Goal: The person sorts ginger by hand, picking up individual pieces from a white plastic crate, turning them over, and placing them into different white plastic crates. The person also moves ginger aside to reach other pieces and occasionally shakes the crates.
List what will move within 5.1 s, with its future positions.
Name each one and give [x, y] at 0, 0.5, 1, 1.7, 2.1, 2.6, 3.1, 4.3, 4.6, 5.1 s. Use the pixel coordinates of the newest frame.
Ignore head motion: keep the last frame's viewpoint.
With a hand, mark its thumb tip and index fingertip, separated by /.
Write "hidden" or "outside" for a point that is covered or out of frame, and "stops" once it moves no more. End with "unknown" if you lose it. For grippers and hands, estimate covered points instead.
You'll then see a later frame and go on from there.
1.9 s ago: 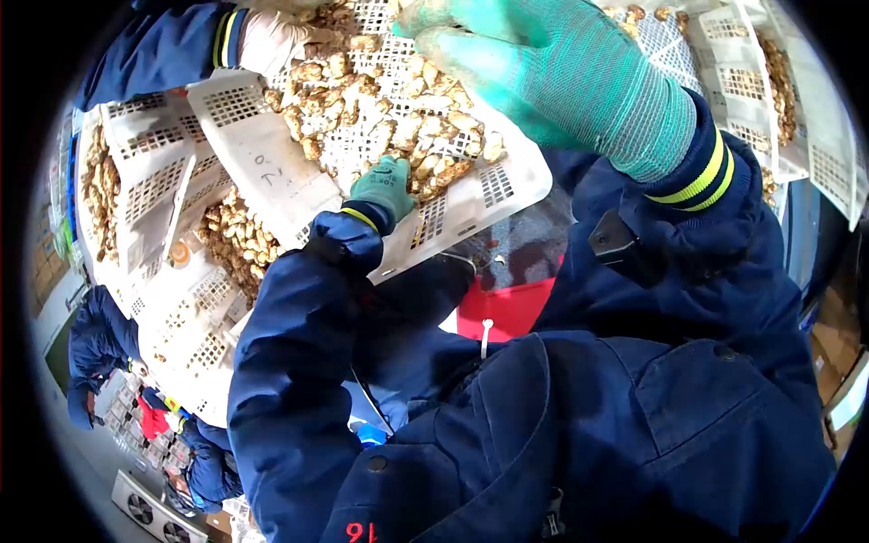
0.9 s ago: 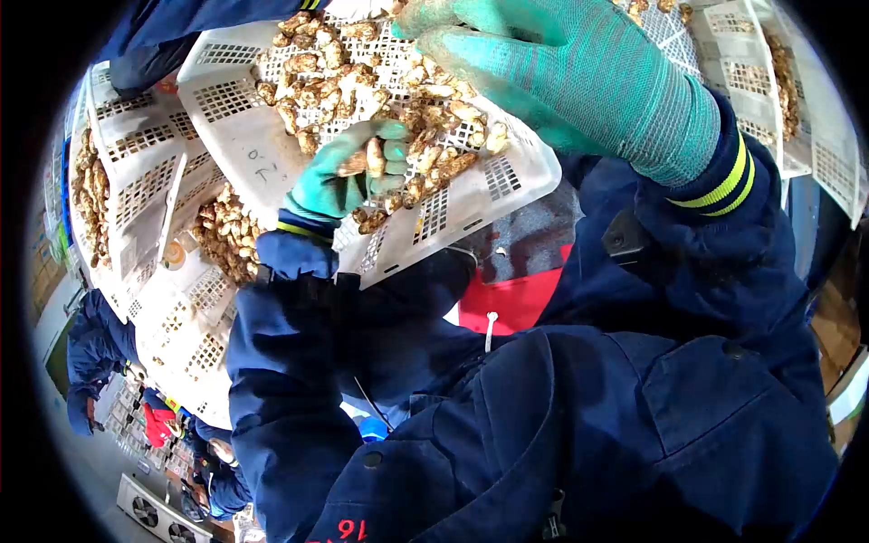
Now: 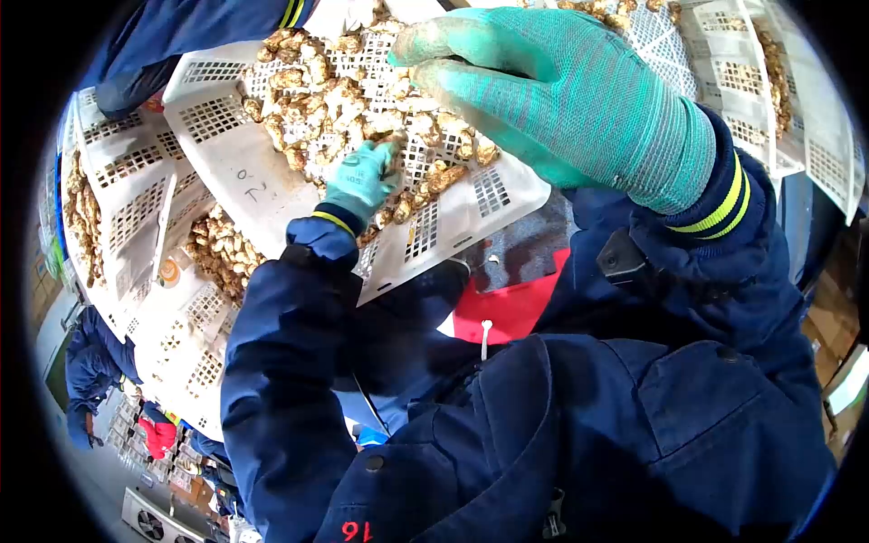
handful of ginger pieces: hidden hidden hidden hidden hidden [300, 248] [303, 282] [322, 238] [313, 244] [320, 297]
pale ginger piece: hidden hidden hidden hidden hidden hidden [295, 190] [694, 312] [744, 242] [711, 172]
left hand: [391, 172]/[391, 153] [370, 170]/[364, 148] [374, 172]/[375, 156] [363, 153]/[345, 134] [365, 152]/[355, 133] [257, 232]/[291, 183] [255, 268]/[275, 229] [278, 240]/[289, 166] [258, 250]/[281, 173] [199, 314]/[293, 209]
right hand: [442, 74]/[422, 67] [421, 95]/[395, 80] [459, 101]/[413, 80] [451, 101]/[408, 78] [470, 100]/[425, 78] [394, 150]/[349, 134] [303, 195]/[283, 177] [762, 317]/[671, 220] [763, 221]/[742, 206] [797, 245]/[758, 140]

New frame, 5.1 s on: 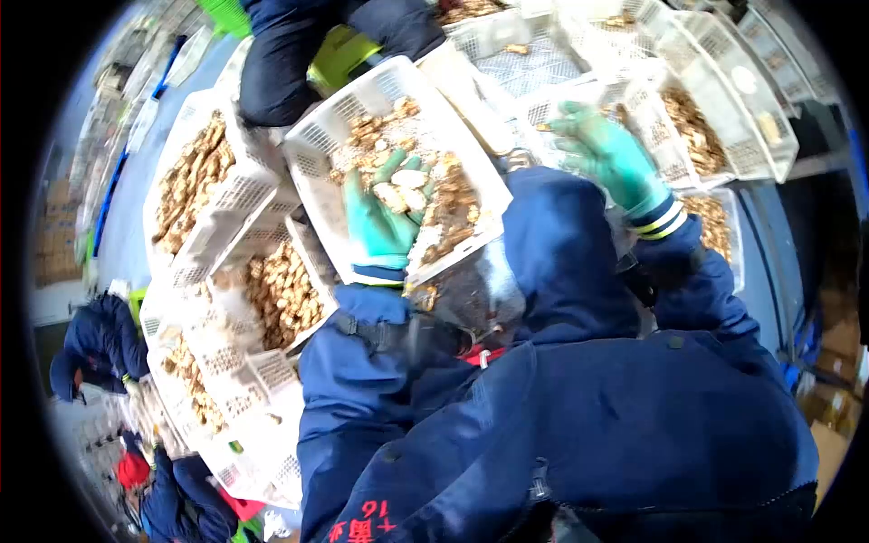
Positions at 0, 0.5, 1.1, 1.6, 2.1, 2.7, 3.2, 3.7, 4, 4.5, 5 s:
handful of ginger pieces: [402, 193] [419, 200] [705, 187] hidden hidden hidden hidden hidden hidden hidden hidden
small bunch of ginger pieces: hidden hidden hidden hidden hidden [376, 243] [378, 248] [367, 226] [375, 226] [361, 227] [360, 230]
left hand: [350, 172]/[404, 155] [432, 203]/[409, 176] [272, 212]/[298, 191] [299, 215]/[325, 202] [372, 225]/[390, 221] [365, 223]/[380, 215] [363, 223]/[376, 218] [353, 219]/[365, 222] [354, 221]/[371, 219] [343, 219]/[361, 212] [321, 216]/[358, 201]
right hand: [590, 125]/[571, 114] [424, 168]/[405, 181] [715, 168]/[695, 159] [472, 119]/[462, 108] [424, 167]/[422, 154] [390, 192]/[395, 178] [407, 198]/[407, 187] [375, 185]/[375, 180] [377, 193]/[363, 187] [383, 194]/[378, 181] [374, 187]/[371, 187]

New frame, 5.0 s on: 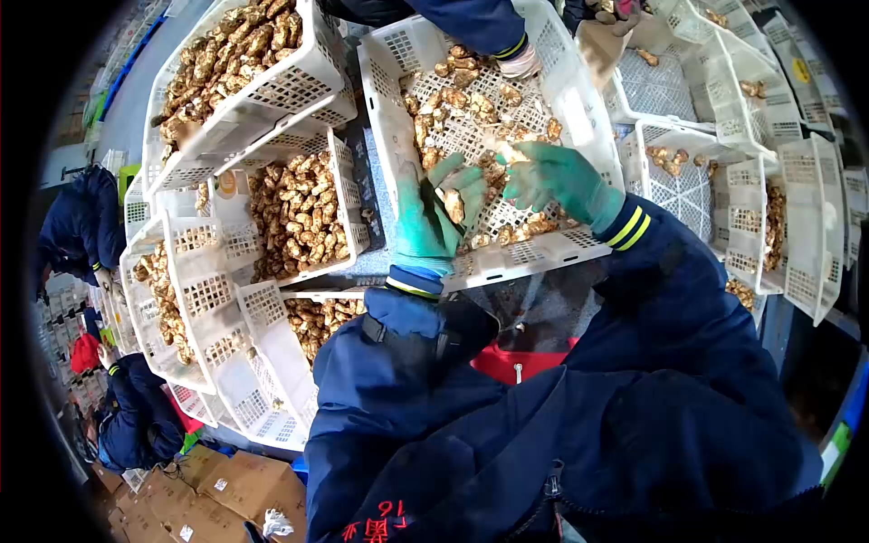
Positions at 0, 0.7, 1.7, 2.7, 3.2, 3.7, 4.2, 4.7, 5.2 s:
small bunch of ginger pieces: [455, 205] [481, 195] [770, 291] hidden hidden hidden hidden hidden hidden
stubby ginger piece: hidden hidden hidden hidden hidden hidden hidden [451, 190] [483, 203]
left hand: [408, 166]/[460, 161] [451, 174]/[463, 156] [447, 169]/[453, 133] [403, 181]/[418, 166] [431, 180]/[445, 169] [435, 179]/[446, 168] [436, 184]/[449, 168] [483, 179]/[486, 152] [470, 168]/[483, 145]
right hand: [512, 169]/[493, 157] [485, 208]/[486, 189] [766, 292]/[770, 283] [550, 205]/[525, 177] [554, 178]/[542, 172] [552, 216]/[531, 207] [530, 197]/[521, 199] [527, 178]/[505, 171] [528, 183]/[510, 176]

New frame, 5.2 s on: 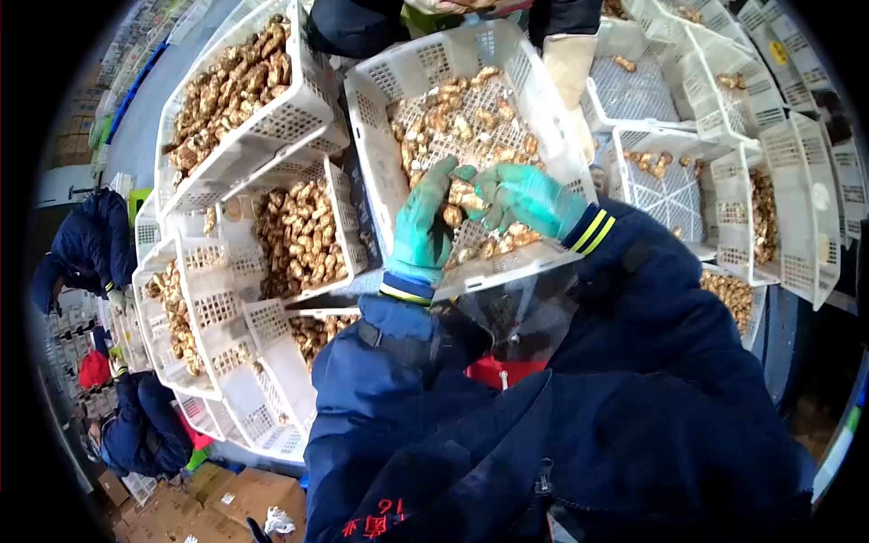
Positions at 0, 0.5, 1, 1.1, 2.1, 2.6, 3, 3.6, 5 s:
long ginger piece: [466, 195] [455, 183] [469, 183] [470, 176] [458, 187] [462, 190] [474, 200] [468, 175] [472, 182]
stubby ginger piece: [452, 214] [421, 203] hidden hidden hidden hidden hidden hidden [459, 239]
left hand: [436, 184]/[451, 164] [445, 187]/[439, 162] [450, 188]/[456, 179] [443, 188]/[450, 178] [472, 199]/[476, 194] [481, 204]/[487, 202] [497, 218]/[474, 207] [477, 219]/[475, 203] [445, 194]/[486, 193]
right hand: [489, 193]/[476, 189] [492, 178]/[487, 178] [477, 199]/[472, 173] [486, 182]/[477, 165] [468, 176]/[462, 186] [474, 173]/[451, 180] [477, 182]/[462, 183] [494, 180]/[484, 186] [490, 180]/[456, 161]

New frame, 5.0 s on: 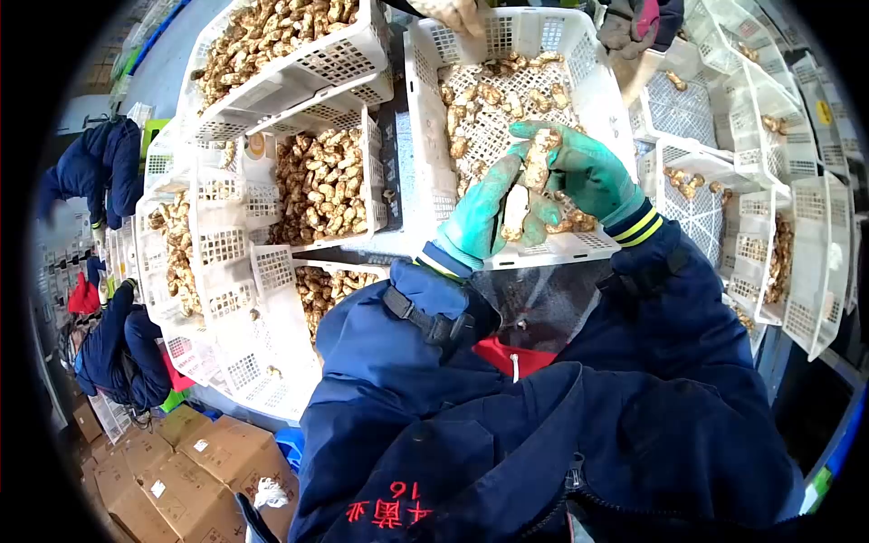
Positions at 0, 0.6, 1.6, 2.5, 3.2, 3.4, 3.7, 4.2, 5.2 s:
stubby ginger piece: [515, 213] [396, 172] [509, 180] hidden hidden hidden hidden hidden hidden
knobby ginger piece: hidden hidden hidden hidden hidden hidden hidden [551, 107] [502, 149]
left hand: [511, 164]/[549, 173] [357, 143]/[404, 123] [512, 175]/[508, 159] [519, 168]/[522, 158] [454, 169]/[469, 141] [445, 150]/[455, 143] [478, 171]/[486, 169] [499, 187]/[507, 178] [491, 165]/[492, 147]
right hand: [559, 161]/[523, 134] [549, 147]/[534, 125] [530, 184]/[528, 163] [559, 179]/[555, 167] [585, 155]/[584, 148] [613, 141]/[605, 125] [600, 147]/[592, 138] [559, 122]/[549, 107] [530, 134]/[503, 139]

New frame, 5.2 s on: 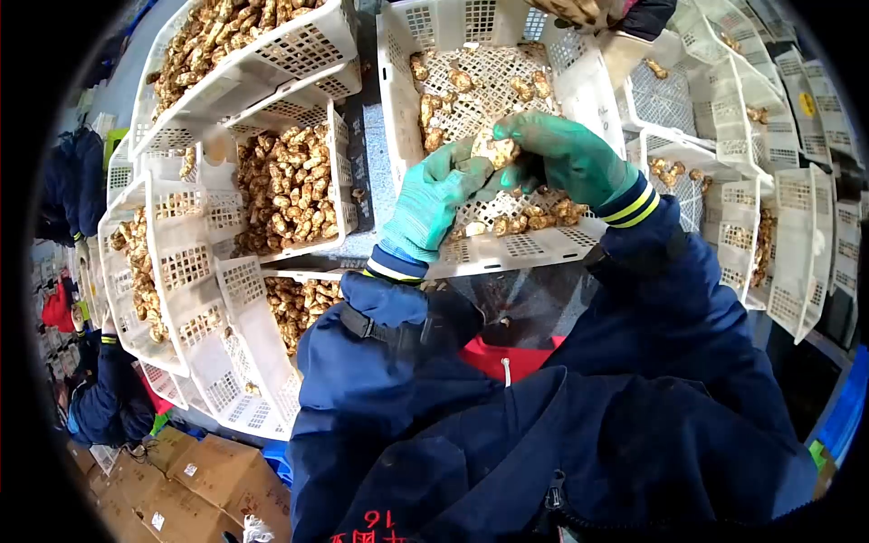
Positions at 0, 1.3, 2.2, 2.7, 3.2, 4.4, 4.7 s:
knobby ginger piece: [497, 147] [460, 148] [388, 169] [399, 186] [374, 171] [399, 182] [403, 191]
elongated ginger piece: hidden hidden [489, 151] [417, 145] [376, 135] [420, 155] [416, 174]
left hand: [486, 166]/[481, 144] [438, 169]/[445, 159] [364, 135]/[395, 125] [402, 153]/[412, 129] [332, 132]/[373, 117] [368, 137]/[412, 117] [403, 150]/[408, 120]
right hand: [531, 130]/[497, 136] [521, 186]/[495, 166] [510, 166]/[504, 169] [477, 159]/[456, 156] [481, 187]/[481, 167] [503, 141]/[505, 135] [415, 133]/[422, 118]

